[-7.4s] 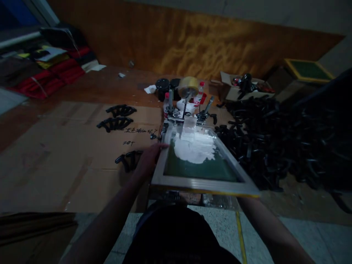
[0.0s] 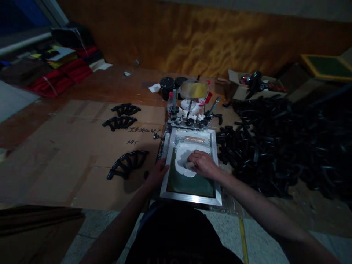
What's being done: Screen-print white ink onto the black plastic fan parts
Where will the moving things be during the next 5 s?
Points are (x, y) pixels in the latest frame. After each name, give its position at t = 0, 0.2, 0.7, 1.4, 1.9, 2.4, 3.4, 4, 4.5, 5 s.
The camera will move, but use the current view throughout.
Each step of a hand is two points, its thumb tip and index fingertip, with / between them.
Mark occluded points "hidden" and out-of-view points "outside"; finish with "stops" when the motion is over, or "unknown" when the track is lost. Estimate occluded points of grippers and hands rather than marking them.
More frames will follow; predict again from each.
aluminium screen printing frame: (192, 165) (193, 165) (206, 149) (216, 128) (216, 128) (216, 128) (216, 128) (204, 136) (195, 165) (192, 165)
ink squeegee: (189, 161) (187, 170) (197, 118) (197, 118) (197, 118) (197, 118) (197, 118) (197, 118) (197, 118) (186, 162)
black plastic fan part: (143, 157) (143, 157) (143, 157) (143, 157) (144, 154) (145, 153) hidden (127, 136) stops
black plastic fan part: (136, 158) (136, 158) (136, 158) (136, 158) (136, 155) (137, 153) hidden (122, 136) stops
black plastic fan part: (129, 160) (129, 160) (129, 160) (129, 160) (127, 157) (128, 152) hidden (116, 137) stops
black plastic fan part: (122, 165) (122, 165) (122, 165) (122, 165) (122, 161) (122, 155) hidden (109, 138) stops
black plastic fan part: (115, 173) (115, 173) (115, 173) (115, 173) (113, 167) (111, 160) hidden (102, 140) stops
black plastic fan part: hidden hidden hidden (124, 178) (107, 174) (103, 164) hidden hidden hidden hidden
black plastic fan part: hidden hidden (228, 133) (144, 176) hidden hidden (143, 158) stops
left hand: (168, 165)/(167, 159) (168, 165)/(167, 159) (155, 132)/(169, 137) (148, 172)/(148, 170) (118, 173)/(121, 173) (125, 165)/(121, 160) unknown
right hand: (192, 168)/(190, 169) (189, 171)/(187, 170) (227, 128)/(224, 129) (148, 175)/(147, 174) (127, 170)/(133, 162) (130, 165)/(132, 159) (221, 172)/(215, 167) (201, 165)/(195, 160) unknown

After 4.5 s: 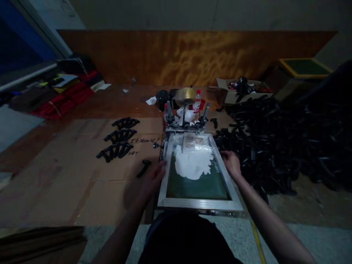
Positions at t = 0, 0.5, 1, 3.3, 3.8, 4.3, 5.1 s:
aluminium screen printing frame: (195, 169) (193, 169) (193, 170) (203, 138) stops
ink squeegee: (189, 143) (185, 166) (186, 173) (190, 123) stops
white tissue: hidden hidden hidden (199, 131) (210, 138) (206, 146) (197, 163)
left hand: (164, 167)/(166, 163) (168, 174)/(167, 168) (168, 174)/(167, 168) unknown

